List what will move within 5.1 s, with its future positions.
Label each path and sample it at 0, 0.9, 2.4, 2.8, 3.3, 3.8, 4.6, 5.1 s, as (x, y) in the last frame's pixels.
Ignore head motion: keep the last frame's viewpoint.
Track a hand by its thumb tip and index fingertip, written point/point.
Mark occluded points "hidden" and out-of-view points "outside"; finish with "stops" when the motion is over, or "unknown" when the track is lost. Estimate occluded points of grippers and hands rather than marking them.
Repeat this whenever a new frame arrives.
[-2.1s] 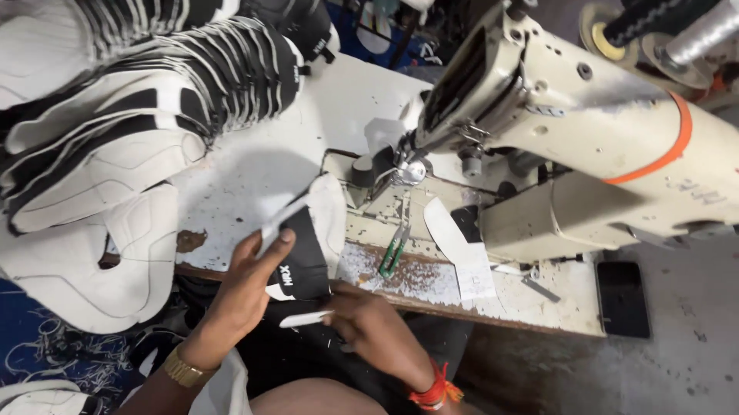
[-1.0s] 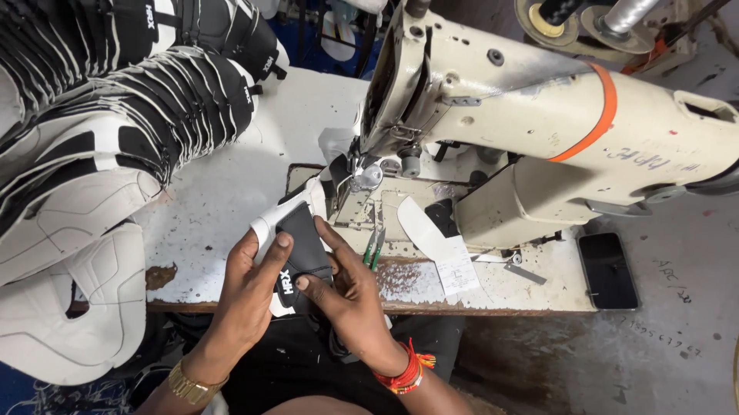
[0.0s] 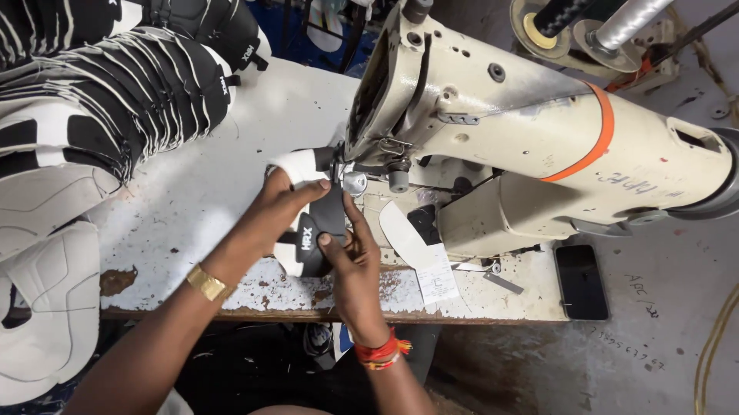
black and white shoe upper: (312, 219) (304, 186) (291, 226) (292, 189) (315, 162) (295, 184) stops
black and white shoe upper: hidden (84, 290) (84, 290) (84, 290) (84, 290) (84, 290) (185, 245) (223, 270)
white heel stiffener piece: (401, 233) (401, 233) (401, 233) (401, 233) (401, 233) (393, 228) (324, 304) (328, 280)
left hand: (327, 183)/(325, 180) (321, 159)/(327, 155) (305, 235)/(304, 187) (316, 182)/(306, 145) (340, 134)/(319, 82) (267, 180)/(223, 140) (177, 275)/(121, 230) (213, 262)/(227, 232)
right hand: (322, 239)/(343, 195) (418, 149)/(394, 143) (300, 282)/(310, 276) (321, 232)/(328, 217) (352, 227)/(356, 212) (393, 249)/(409, 221) (334, 299)/(332, 293) (340, 284)/(337, 265)

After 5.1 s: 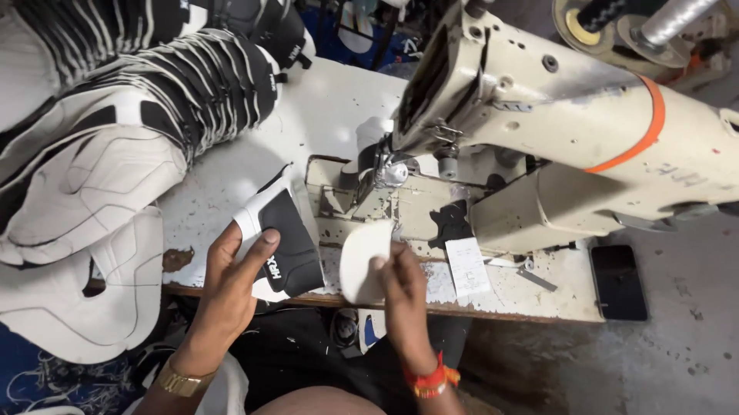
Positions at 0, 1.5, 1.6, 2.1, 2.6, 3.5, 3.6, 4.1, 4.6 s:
black and white shoe upper: (281, 240) (362, 226) (365, 220) (352, 186) (347, 177) (347, 207) (341, 216) (340, 211) (346, 180)
left hand: (271, 233)/(281, 209) (367, 202)/(367, 191) (373, 193)/(372, 175) (365, 161)/(348, 160) (361, 153)/(363, 144) (346, 228)/(317, 169) (351, 239)/(341, 179) (344, 232)/(343, 185) (353, 184)/(345, 143)
right hand: (375, 266)/(373, 249) (370, 250)/(383, 202) (377, 242)/(386, 196) (354, 206)/(378, 177) (405, 176)/(416, 155) (360, 269)/(366, 263) (357, 277)/(363, 274) (332, 288)/(354, 262) (340, 242)/(365, 208)

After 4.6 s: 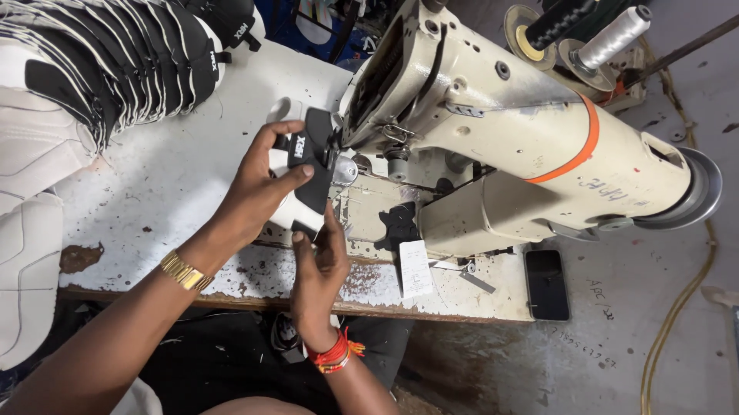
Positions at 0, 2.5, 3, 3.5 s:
right hand: (298, 236)/(324, 200) (331, 403)/(341, 399) (342, 403)/outside (329, 381)/(333, 381)

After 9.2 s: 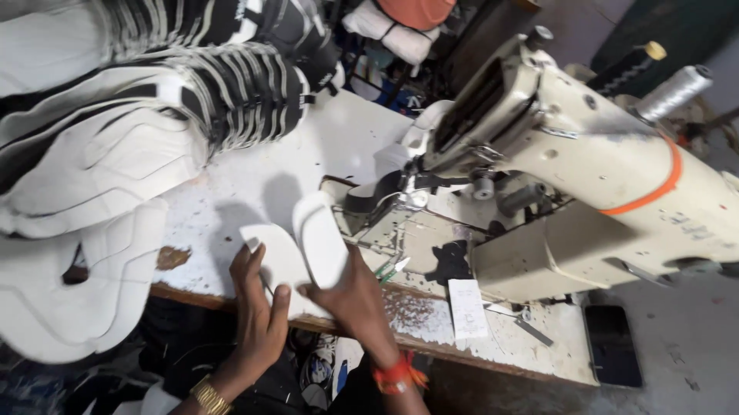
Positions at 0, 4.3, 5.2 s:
stack of white heel stiffeners: (321, 240) (434, 313) (326, 244)
loose pile of white heel stiffeners: (277, 263) (303, 233) (265, 223)
left hand: (285, 286)/(258, 244) (299, 279)/(275, 244) (317, 274)/(293, 239)
right hand: (301, 297)/(343, 249) (427, 338)/(434, 312) (352, 268)/(360, 247)

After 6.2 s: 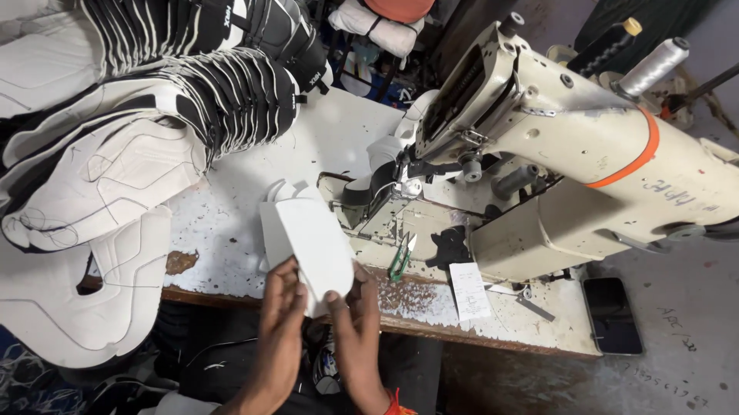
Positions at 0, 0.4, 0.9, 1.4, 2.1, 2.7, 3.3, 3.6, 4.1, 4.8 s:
stack of white heel stiffeners: (315, 251) (239, 309) (260, 292) (236, 303) (235, 303) (238, 313) (227, 320) (219, 316) (251, 353) (229, 303)
loose pile of white heel stiffeners: (277, 219) (277, 219) (277, 219) (289, 233) (259, 227) (259, 227) (292, 237) (296, 225) (296, 225) (276, 190)
left hand: (306, 291)/(296, 257) (218, 282)/(229, 264) (252, 281)/(252, 254) (229, 297)/(242, 266) (230, 298)/(241, 273) (212, 290)/(253, 270) (201, 303)/(237, 280) (193, 297)/(229, 272) (244, 323)/(277, 310) (256, 309)/(228, 244)
right hand: (334, 294)/(343, 267) (324, 301)/(346, 275) (295, 322)/(300, 298) (291, 280)/(314, 246) (262, 317)/(276, 270) (311, 310)/(311, 270) (283, 289)/(310, 257) (308, 271)/(310, 252) (266, 313)/(259, 289) (276, 242)/(278, 192)

